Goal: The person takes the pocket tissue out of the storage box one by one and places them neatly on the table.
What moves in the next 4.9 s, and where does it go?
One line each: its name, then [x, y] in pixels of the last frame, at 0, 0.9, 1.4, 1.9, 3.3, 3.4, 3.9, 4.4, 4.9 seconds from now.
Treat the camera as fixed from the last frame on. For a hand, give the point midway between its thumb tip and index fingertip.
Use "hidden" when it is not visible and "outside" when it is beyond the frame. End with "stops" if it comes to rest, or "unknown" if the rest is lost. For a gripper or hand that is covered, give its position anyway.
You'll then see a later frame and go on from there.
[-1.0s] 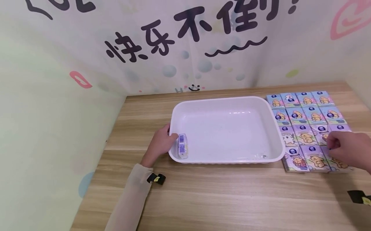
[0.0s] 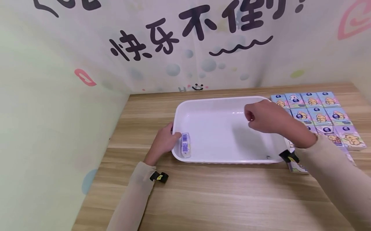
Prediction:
purple pocket tissue pack with cartoon dog: [185, 145] [185, 145] [185, 145] [185, 145] [210, 131] [211, 129] [222, 124] [236, 121] [255, 120]
right hand: [248, 123] [205, 127] [190, 133] [185, 142] [208, 127] [210, 125] [219, 119] [235, 116] [255, 115]

